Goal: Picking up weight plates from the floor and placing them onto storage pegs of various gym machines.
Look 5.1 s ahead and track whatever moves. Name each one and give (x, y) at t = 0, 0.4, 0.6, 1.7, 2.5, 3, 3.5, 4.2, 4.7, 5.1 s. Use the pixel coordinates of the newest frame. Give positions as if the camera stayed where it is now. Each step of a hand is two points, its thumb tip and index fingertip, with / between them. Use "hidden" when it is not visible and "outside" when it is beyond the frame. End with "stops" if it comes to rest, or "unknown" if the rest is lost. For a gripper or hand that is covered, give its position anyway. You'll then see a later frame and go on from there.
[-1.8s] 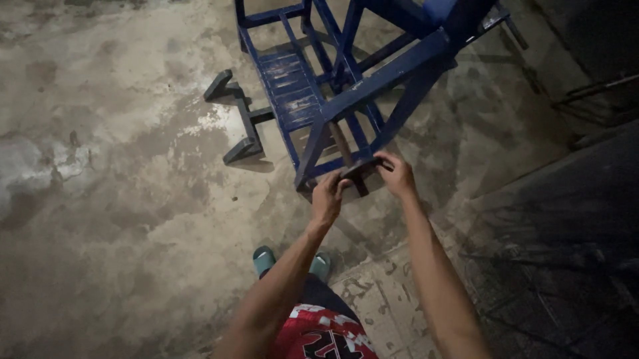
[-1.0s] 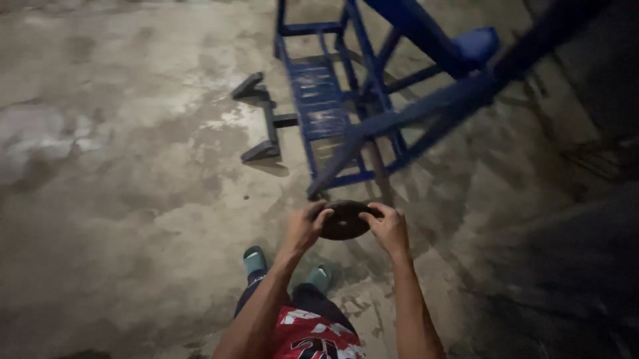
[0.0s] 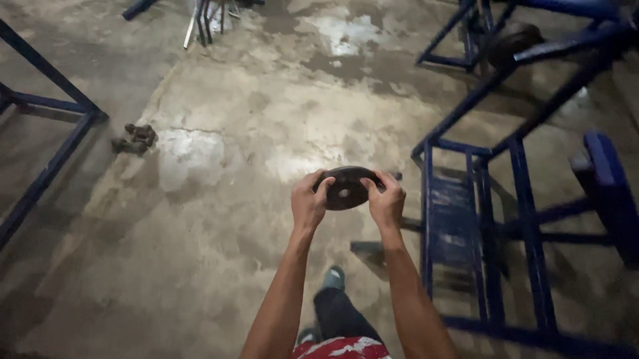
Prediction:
small black weight plate: (345, 188) (320, 124) (305, 81) outside outside outside outside outside outside outside
left hand: (331, 178)/(325, 170) (305, 108)/(300, 104) (290, 59)/(287, 57) outside outside outside outside outside outside outside
right hand: (363, 179)/(373, 171) (335, 107)/(341, 101) (319, 65)/(326, 61) outside outside outside outside outside outside outside

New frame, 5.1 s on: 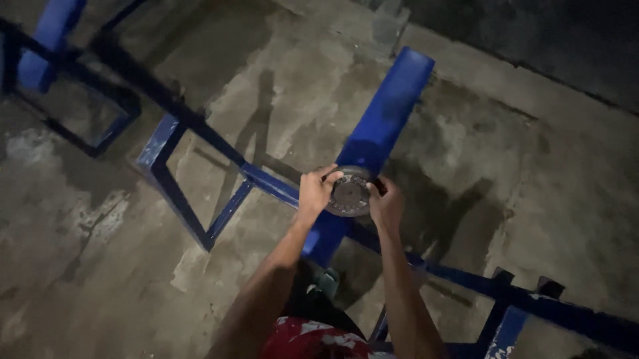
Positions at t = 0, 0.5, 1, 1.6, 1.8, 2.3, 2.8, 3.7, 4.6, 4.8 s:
small black weight plate: (349, 191) (343, 161) (336, 179) (338, 182) (340, 183) (342, 186) (319, 168) hidden hidden hidden
left hand: (339, 172)/(334, 163) (335, 154)/(335, 148) (329, 168)/(329, 163) (323, 181)/(329, 175) (326, 180)/(329, 180) (331, 190)/(333, 180) (369, 189)/(372, 176) outside outside outside
right hand: (368, 180)/(379, 176) (358, 160)/(368, 163) (351, 187)/(355, 189) (348, 187)/(354, 192) (349, 189)/(357, 196) (350, 194)/(351, 199) (383, 212)/(396, 210) outside outside outside

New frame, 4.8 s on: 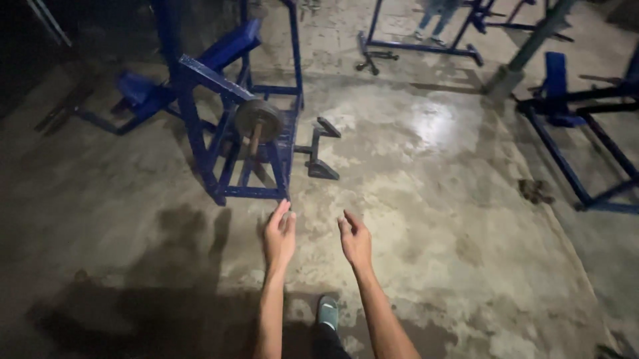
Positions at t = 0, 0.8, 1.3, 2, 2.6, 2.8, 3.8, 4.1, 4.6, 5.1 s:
medium black weight plate: (259, 122) (259, 122) (287, 141) (283, 142) (275, 141) (275, 144) (272, 158) (274, 164) (269, 167) (253, 193)
left hand: (292, 213)/(285, 199) (278, 135)/(271, 131) (278, 138)/(259, 143) (275, 133)/(259, 140) (268, 151)/(264, 152) (265, 159)/(260, 157) (260, 161)/(254, 157) (253, 167)/(252, 164) (256, 173)/(248, 170) (225, 203)/(228, 197)
right hand: (341, 217)/(346, 209) (310, 133)/(312, 133) (304, 143)/(306, 155) (299, 140)/(296, 156) (287, 144)/(291, 141) (286, 146)/(288, 140) (286, 163)/(289, 162) (286, 161)/(288, 155) (277, 161)/(282, 156) (263, 181)/(262, 178)

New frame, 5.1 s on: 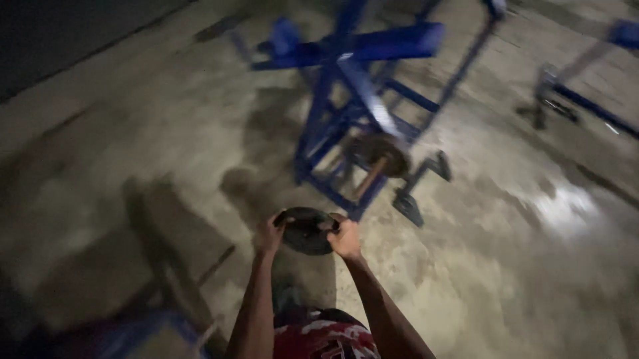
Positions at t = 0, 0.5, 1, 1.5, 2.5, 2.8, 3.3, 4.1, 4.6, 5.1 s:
medium black weight plate: (308, 230) (228, 338) outside outside outside outside outside outside outside outside
left hand: (279, 216)/(286, 208) (207, 335)/(190, 333) outside outside outside outside outside outside outside outside
right hand: (323, 228)/(324, 221) (237, 313)/(240, 292) outside outside outside outside outside outside outside outside

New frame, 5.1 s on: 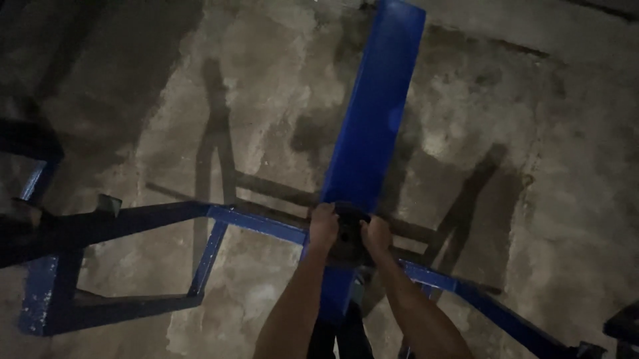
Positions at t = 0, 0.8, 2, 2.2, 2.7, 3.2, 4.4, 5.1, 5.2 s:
medium black weight plate: (347, 233) (344, 262) stops
left hand: (336, 213)/(334, 208) (395, 293)/(396, 268) outside outside outside outside outside outside outside
right hand: (360, 217)/(367, 221) (424, 309)/(430, 297) outside outside outside outside outside outside outside

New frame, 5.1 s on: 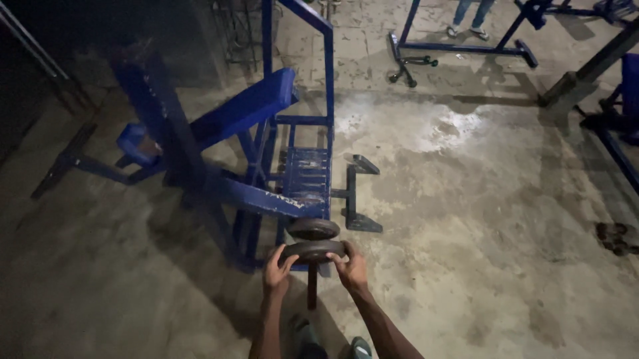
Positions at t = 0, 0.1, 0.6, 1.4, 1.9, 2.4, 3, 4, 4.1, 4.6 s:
large black weight plate: (313, 252) (313, 256) (304, 286) outside outside outside outside outside outside outside
left hand: (295, 255)/(285, 243) (294, 258)/(283, 246) (260, 287)/(266, 274) outside outside outside outside outside outside outside
right hand: (328, 253)/(340, 244) (327, 255)/(338, 246) (325, 287)/(336, 281) outside outside outside outside outside outside outside

